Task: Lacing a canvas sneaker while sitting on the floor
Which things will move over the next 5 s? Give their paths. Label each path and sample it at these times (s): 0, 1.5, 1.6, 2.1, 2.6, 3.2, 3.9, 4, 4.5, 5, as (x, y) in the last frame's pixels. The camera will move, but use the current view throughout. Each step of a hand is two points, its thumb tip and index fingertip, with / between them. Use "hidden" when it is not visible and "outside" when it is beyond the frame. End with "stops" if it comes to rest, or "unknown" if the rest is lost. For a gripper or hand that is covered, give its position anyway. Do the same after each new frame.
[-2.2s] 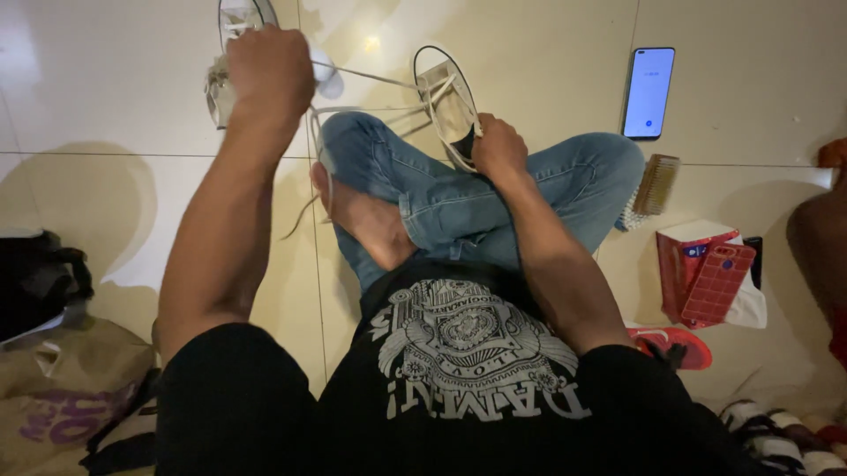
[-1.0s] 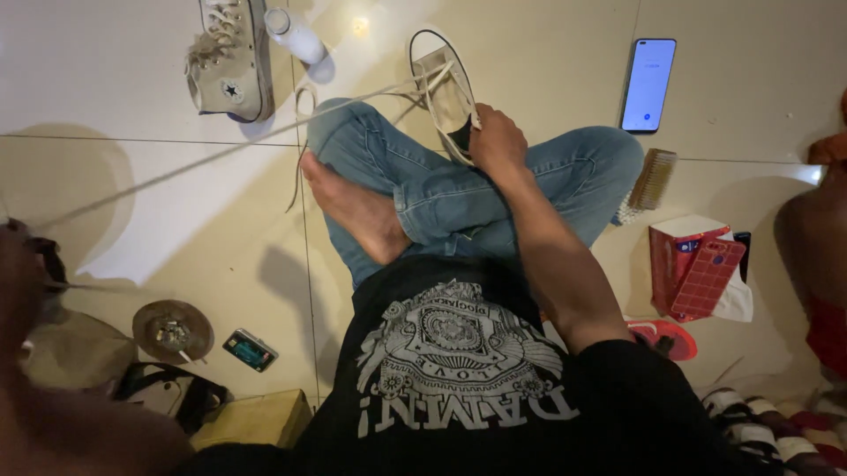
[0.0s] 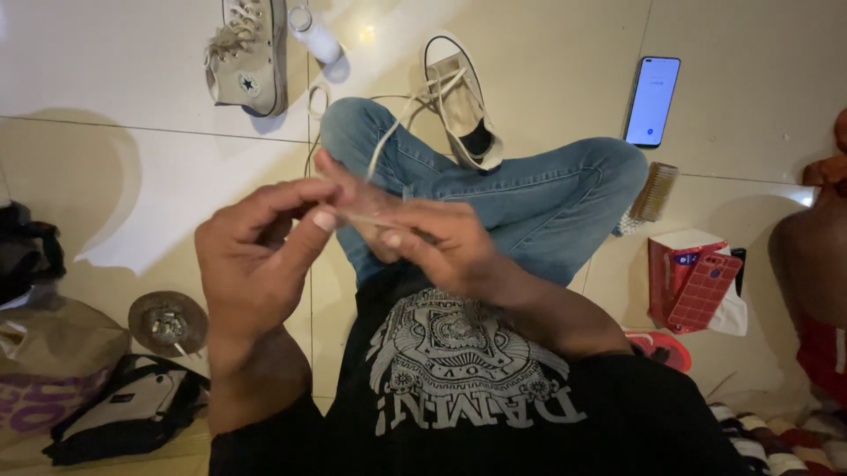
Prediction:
long white shoelace: (384, 139) (332, 124) (333, 125) (398, 124) (336, 154) (325, 142) (340, 156) (341, 140) (346, 142) (362, 121)
left hand: (334, 216)/(331, 185) (438, 110)/(420, 105) (433, 97)/(422, 98) (414, 99)/(402, 105) (359, 104)/(368, 104) (333, 71)/(336, 59) (280, 119)/(282, 115) (279, 115)/(280, 112) (313, 102)/(311, 107) (339, 143)/(335, 135)
right hand: (390, 241)/(373, 225) (406, 275)/(406, 280) (406, 277)/(404, 284) (411, 268)/(411, 271) (427, 266)/(424, 271) (435, 269)/(435, 273) (531, 211)/(525, 210) (548, 206)/(545, 203) (541, 238)/(536, 226) (373, 197)/(373, 159)

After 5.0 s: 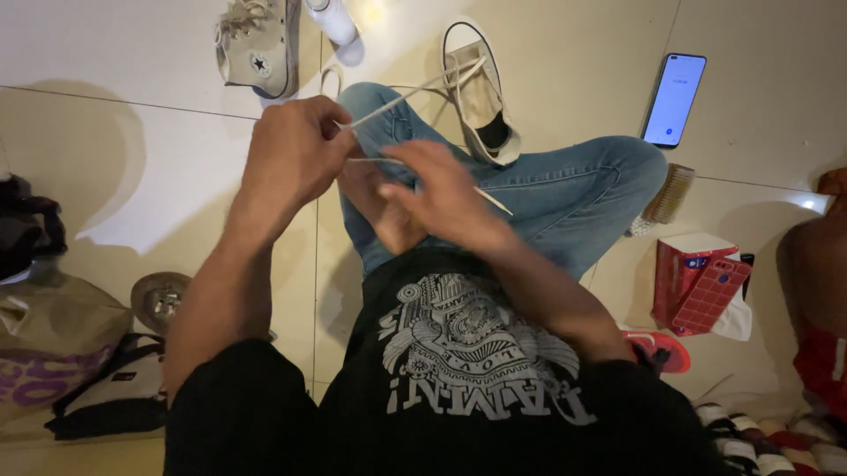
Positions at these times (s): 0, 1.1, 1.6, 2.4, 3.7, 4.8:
long white shoelace: (377, 111) (394, 121) (387, 109) (361, 135) (379, 114) (375, 113)
left hand: (353, 133)/(348, 124) (379, 142)/(373, 127) (377, 135)/(366, 119) (308, 88)/(300, 83) (304, 117)/(286, 120) (473, 83)/(479, 93)
right hand: (385, 191)/(386, 151) (380, 166)/(379, 159) (395, 158)/(391, 154) (498, 245)/(487, 238) (508, 123)/(504, 127) (497, 94)/(506, 75)

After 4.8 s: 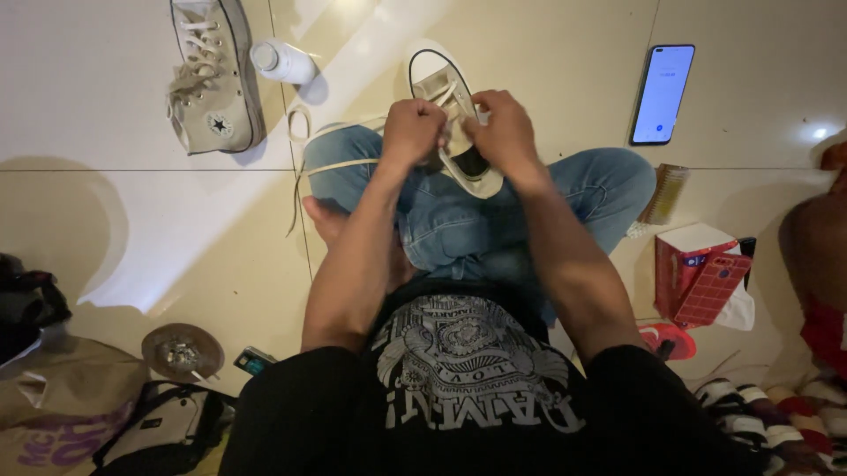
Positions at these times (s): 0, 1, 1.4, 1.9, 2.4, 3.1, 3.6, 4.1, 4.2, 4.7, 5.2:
long white shoelace: (341, 163) (349, 164) (349, 165) (348, 163) (350, 164) (348, 164) (420, 108) (464, 78) (474, 71) (404, 84) (403, 92)
left hand: (439, 118)/(447, 128) (441, 106)/(446, 114) (449, 104)/(455, 111) (453, 103)/(440, 111) (457, 102)/(444, 109) (449, 98)/(448, 108) (400, 106)/(402, 99) (412, 74)/(429, 47) (421, 64)/(444, 32) (327, 99)/(348, 73) (353, 93)/(370, 63)
right hand: (467, 121)/(474, 98) (467, 105)/(460, 98) (466, 105)/(461, 100) (467, 105)/(460, 101) (469, 105)/(460, 99) (481, 101)/(472, 102) (525, 105)/(516, 108) (583, 105)/(579, 112) (587, 108)/(580, 114) (530, 93)/(520, 98) (486, 76)/(486, 52)

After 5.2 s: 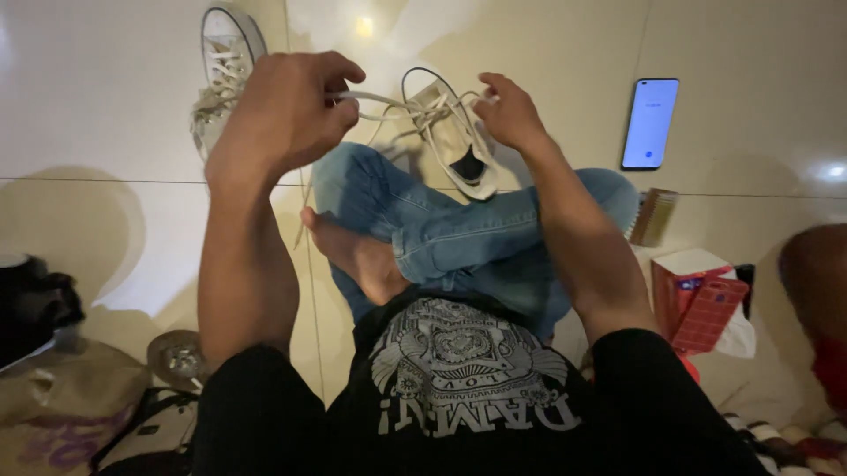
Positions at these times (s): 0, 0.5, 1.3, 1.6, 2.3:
long white shoelace: (390, 103) (394, 117) (501, 105) (520, 114) (552, 126)
left hand: (344, 103)/(361, 78) (332, 123)/(350, 110) (415, 91)/(430, 72) (407, 98)/(434, 76) (418, 82)/(429, 65)
right hand: (479, 98)/(481, 77) (474, 101)/(473, 110) (591, 122)/(581, 127) (647, 144)/(634, 145) (735, 187)/(721, 179)

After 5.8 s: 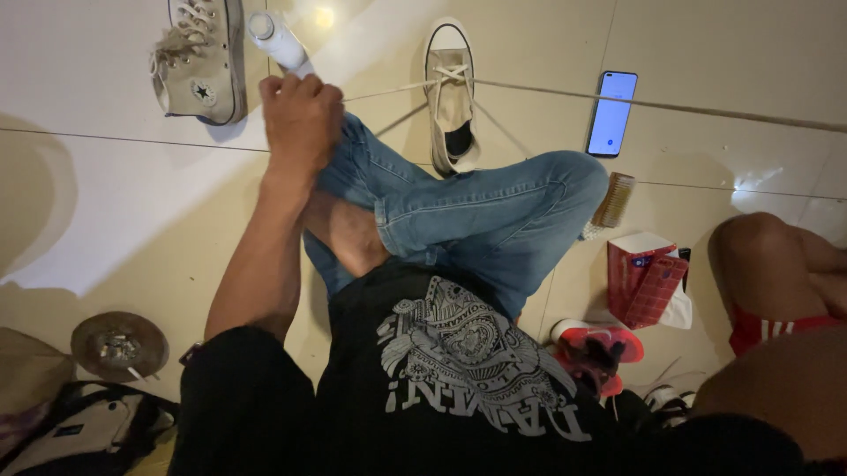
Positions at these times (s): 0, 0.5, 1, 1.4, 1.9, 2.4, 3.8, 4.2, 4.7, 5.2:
long white shoelace: (503, 85) (492, 81) (445, 95) (414, 105) (393, 117) (398, 111) (398, 102) (380, 102) (349, 118) (329, 135)
left hand: (332, 96)/(329, 103) (316, 124)/(307, 114) (445, 103)/(427, 93) (426, 119)/(434, 107) (426, 121)/(428, 108) (421, 113)/(429, 105) (321, 95)/(328, 98) (256, 116)/(262, 116) (199, 163)/(209, 162) (106, 229)/(120, 226)

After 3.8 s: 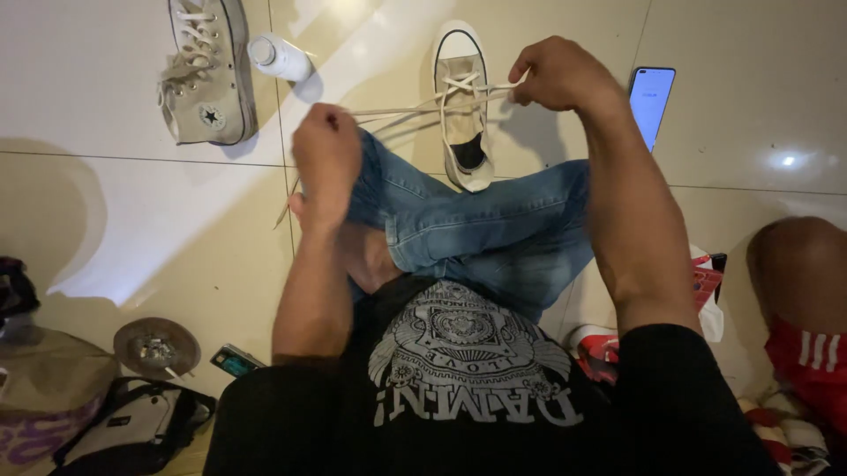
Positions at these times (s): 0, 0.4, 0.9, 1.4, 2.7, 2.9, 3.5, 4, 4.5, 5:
long white shoelace: (417, 108) (398, 113) (367, 133) (347, 152) (355, 177) (360, 173) (358, 167) (377, 159) stops
left hand: (336, 118)/(344, 118) (273, 148)/(279, 145) (220, 203)/(230, 199) (138, 272)/(151, 267) (80, 363)/(84, 365) (91, 362)/(100, 365) (167, 334)/(170, 342) (178, 262)/(183, 273) (460, 161)/(446, 160) (449, 159)/(434, 125)
right hand: (514, 99)/(514, 83) (519, 93)/(516, 79) (479, 99)/(468, 84) (473, 93)/(465, 94) (474, 134)/(479, 109) (483, 126)/(484, 110) (489, 134)/(489, 115) (480, 152)/(491, 130) (469, 126)/(493, 132) (501, 100)/(493, 117)

